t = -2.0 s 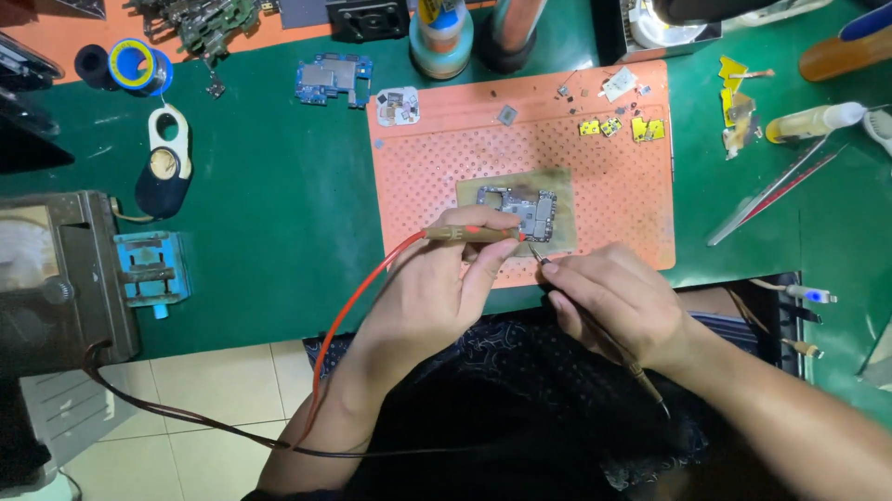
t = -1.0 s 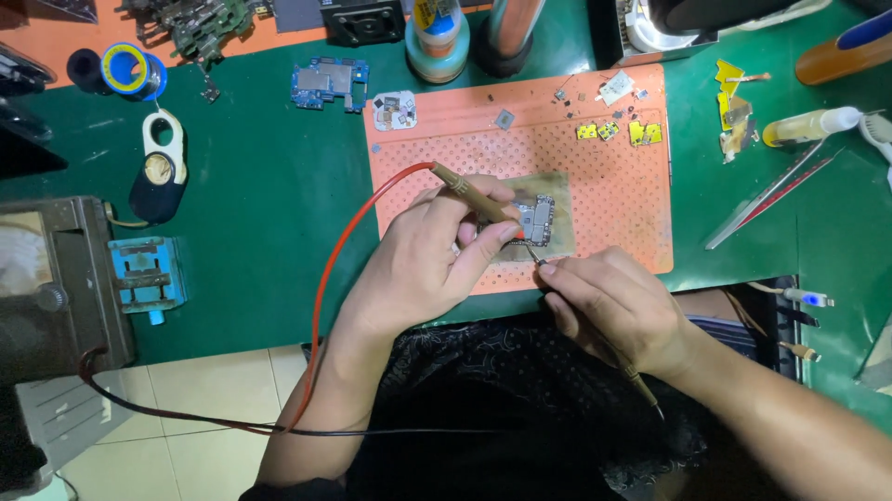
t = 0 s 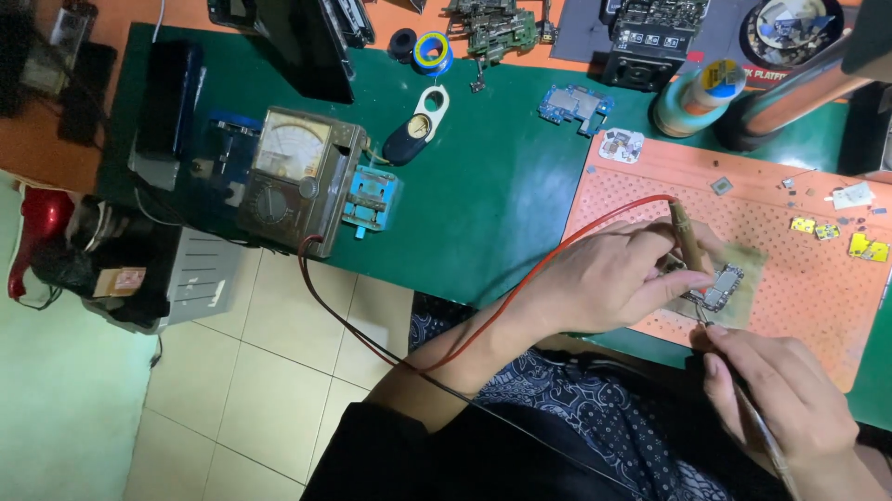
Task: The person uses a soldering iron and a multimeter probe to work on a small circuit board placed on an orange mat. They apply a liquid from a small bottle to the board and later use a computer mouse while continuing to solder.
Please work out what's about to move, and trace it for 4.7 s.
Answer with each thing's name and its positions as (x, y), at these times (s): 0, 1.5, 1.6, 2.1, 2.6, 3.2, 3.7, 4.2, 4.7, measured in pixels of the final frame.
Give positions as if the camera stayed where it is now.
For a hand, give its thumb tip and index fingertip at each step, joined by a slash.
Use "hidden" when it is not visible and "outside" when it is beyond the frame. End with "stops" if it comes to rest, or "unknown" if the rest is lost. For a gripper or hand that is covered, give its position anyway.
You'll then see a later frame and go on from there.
multimeter probe with black lead: (744, 398) (762, 399) (763, 399) (765, 398) (762, 398) (763, 398) (763, 397) (763, 397) (748, 408)
left hand: (700, 287)/(695, 256) (717, 282)/(721, 257) (717, 281)/(720, 256) (713, 277)/(715, 253) (714, 278)/(717, 254) (715, 279)/(717, 255) (714, 280)/(717, 253) (716, 280)/(716, 257) (704, 287)/(702, 283)

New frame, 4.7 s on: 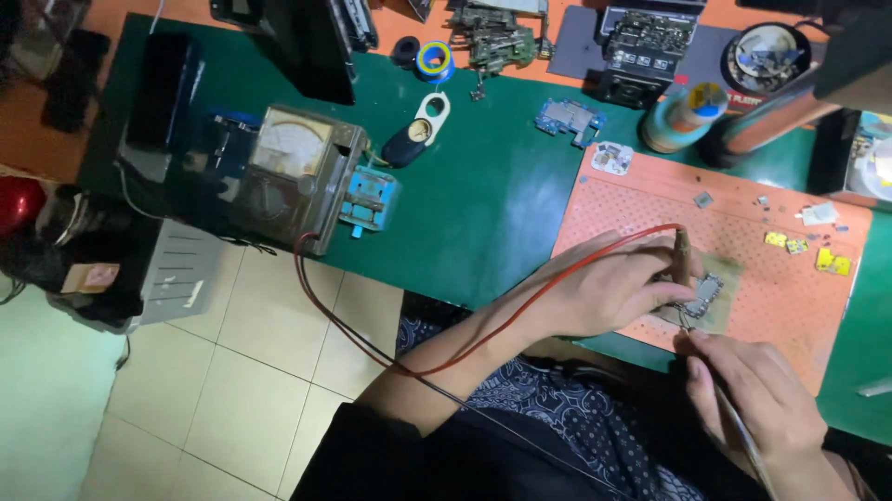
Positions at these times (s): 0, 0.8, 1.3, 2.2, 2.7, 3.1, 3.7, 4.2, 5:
multimeter probe with red lead: (683, 260) (686, 260) (616, 220) (657, 199) (671, 204) (651, 195) (652, 190) (632, 169) (611, 151)
multimeter probe with black lead: (729, 409) (743, 389) (778, 425) (714, 383) (690, 331) (627, 377) (612, 435) stops
small phone circuit board with silver shields: (700, 294) (700, 294) (700, 294) (676, 294) (709, 288) stops
left hand: (691, 293)/(688, 290) (685, 296)/(686, 287) (654, 260)/(659, 240) (683, 243)/(690, 233) (691, 251)/(695, 235) (666, 241)/(676, 220) (675, 238)/(684, 218) (656, 192)/(657, 168) (638, 180)/(634, 155)
right hand: (693, 360)/(693, 340) (702, 372)/(698, 332) (768, 379)/(756, 344) (689, 324)/(713, 335) (685, 316)/(754, 288) (767, 403)/(778, 386) outside outside outside

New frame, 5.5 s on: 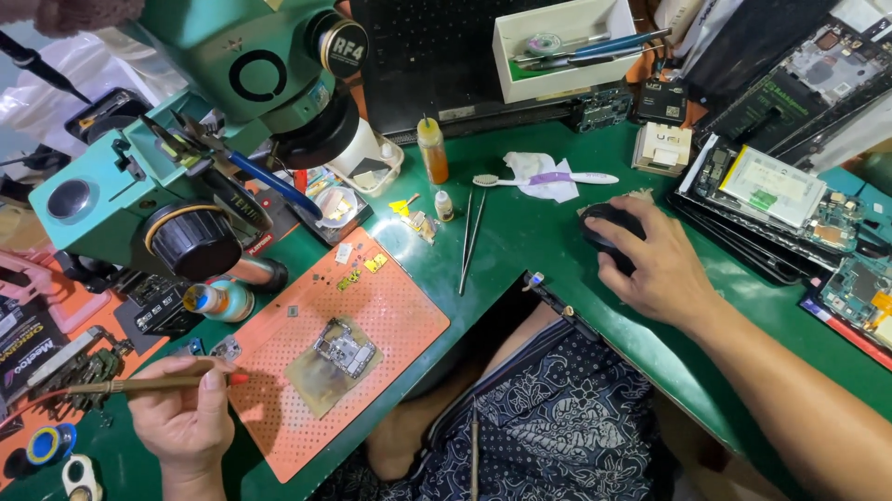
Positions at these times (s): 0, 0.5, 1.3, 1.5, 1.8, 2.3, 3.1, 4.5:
right hand: (603, 254)/(591, 221) (605, 257)/(592, 225) (612, 252)/(606, 218) (611, 252)/(605, 218) (611, 251)/(605, 217) (606, 255)/(611, 210) (564, 293)/(564, 270) (599, 258)/(601, 212)

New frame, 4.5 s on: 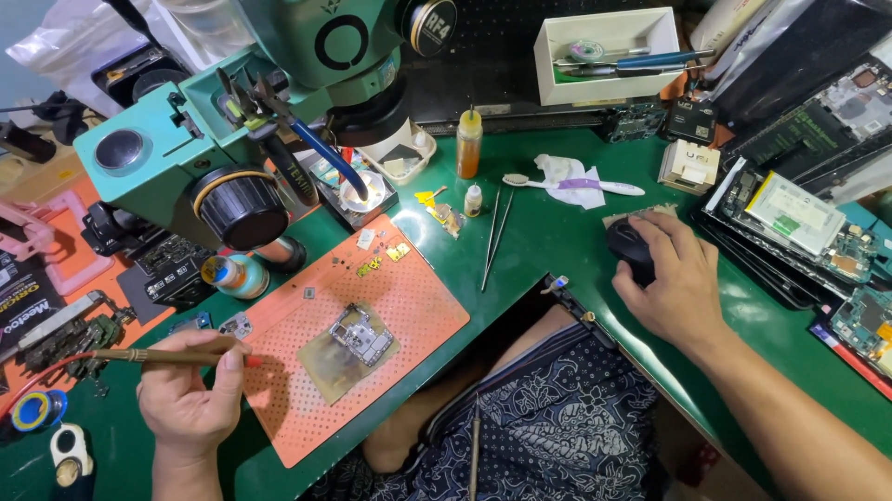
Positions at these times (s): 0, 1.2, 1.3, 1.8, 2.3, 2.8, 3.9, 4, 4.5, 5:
multimeter probe with red lead: (178, 358) (179, 363) (179, 366) (191, 368) (191, 366) (186, 370) (207, 364) (206, 364) (197, 359) (182, 361)
multimeter probe with black lead: (475, 445) (483, 461) (489, 479) (421, 420) (427, 373) (423, 376) (423, 358) (413, 351) (387, 337) (394, 338)
left hand: (233, 352)/(215, 336) (237, 360)/(218, 342) (238, 360)/(220, 343) (249, 366)/(232, 353) (247, 361)/(227, 355) (242, 362)/(218, 356) (256, 364)/(240, 355) (264, 360)/(248, 352) (251, 353)/(236, 348) (237, 353)/(223, 347)
right hand: (625, 267)/(633, 221) (451, 464)/(467, 453) (458, 496)/(446, 458) (410, 449)/(380, 407) (399, 386)/(383, 346) (395, 385)/(380, 351) (380, 372)/(379, 355) (371, 357)/(373, 344) (348, 365)/(359, 331) (354, 363)/(362, 334)

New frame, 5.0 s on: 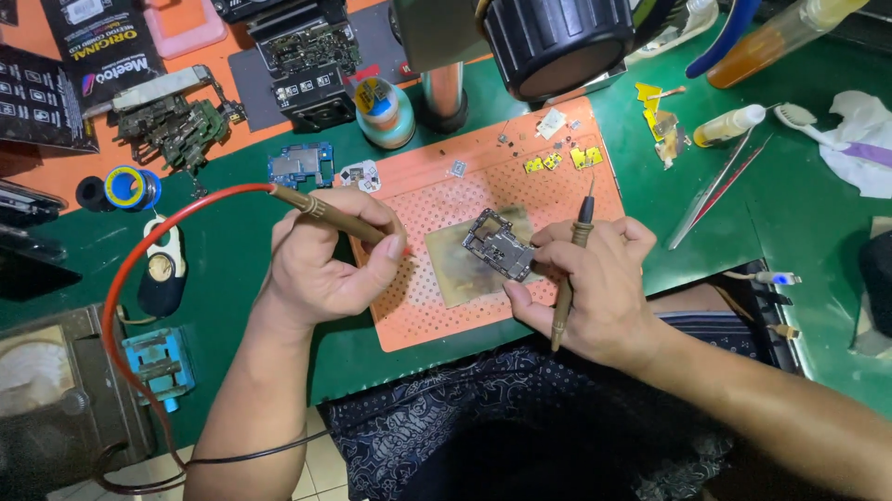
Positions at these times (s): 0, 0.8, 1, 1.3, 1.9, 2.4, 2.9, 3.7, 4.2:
multimeter probe with red lead: (334, 217) (343, 219) (350, 219) (351, 214) (334, 217) (340, 219) (358, 220) (425, 239) (421, 232)
multimeter probe with black lead: (570, 274) (541, 267) (528, 278) (523, 276) (512, 290) (519, 302) (559, 261) (585, 282) (582, 297)
small phone circuit board with silver shields: (499, 246) (455, 260) (457, 263) (457, 267) (451, 280) (462, 279) (479, 257) (486, 263) (486, 263)
left hand: (399, 230)/(384, 217) (399, 238)/(390, 229) (404, 239)/(394, 230) (401, 237)/(391, 226) (387, 240)/(377, 227) (387, 238)/(374, 218) (409, 245)/(401, 231) (456, 257)/(453, 228) (447, 252)/(452, 231)
right hand: (505, 282)/(535, 255) (495, 279)/(503, 259) (485, 286)/(492, 266) (489, 282)/(491, 271) (475, 297)/(482, 285) (477, 318)/(489, 300) (511, 272)/(521, 261) (570, 297)/(548, 235) (529, 287)/(518, 260)

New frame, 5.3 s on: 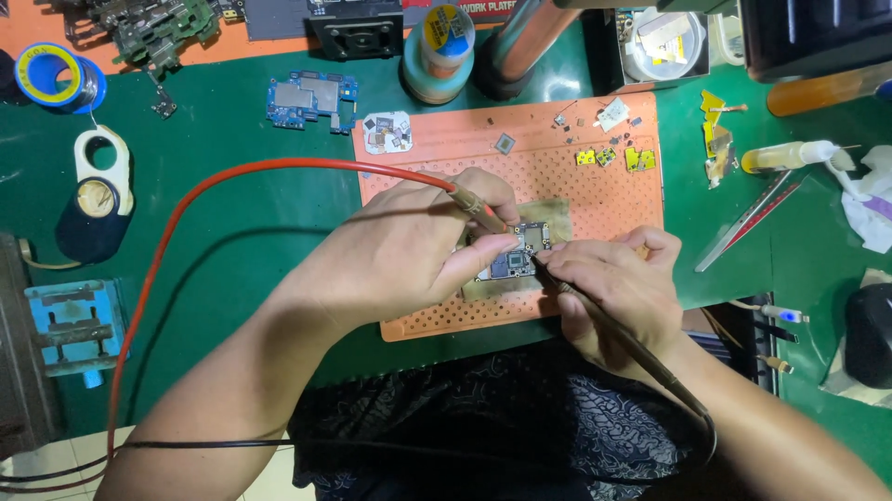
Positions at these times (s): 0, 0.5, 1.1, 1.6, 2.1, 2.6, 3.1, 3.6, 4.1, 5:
multimeter probe with red lead: (482, 213) (486, 214) (492, 216) (489, 221) (485, 219) (479, 216) (480, 214) (487, 218) (475, 221) (446, 219)
multimeter probe with black lead: (620, 334) (617, 339) (618, 341) (614, 332) (620, 343) (625, 346) (620, 346) (619, 347) (613, 305) (591, 300)
left hand: (508, 241)/(504, 220) (509, 244)/(506, 219) (515, 248)/(502, 239) (507, 256)/(499, 236) (507, 254)/(492, 238) (514, 252)/(511, 223) (516, 252)/(511, 226) (511, 254)/(502, 231) (510, 255)/(509, 225) (501, 246)/(499, 216)
right hand: (566, 299)/(552, 273) (562, 299)/(549, 274) (562, 303)/(548, 276) (562, 298)/(554, 263) (561, 303)/(547, 270) (567, 307)/(553, 280) (566, 308)/(552, 277) (565, 303)/(555, 277) (573, 272)/(565, 253) (546, 276)/(555, 275)

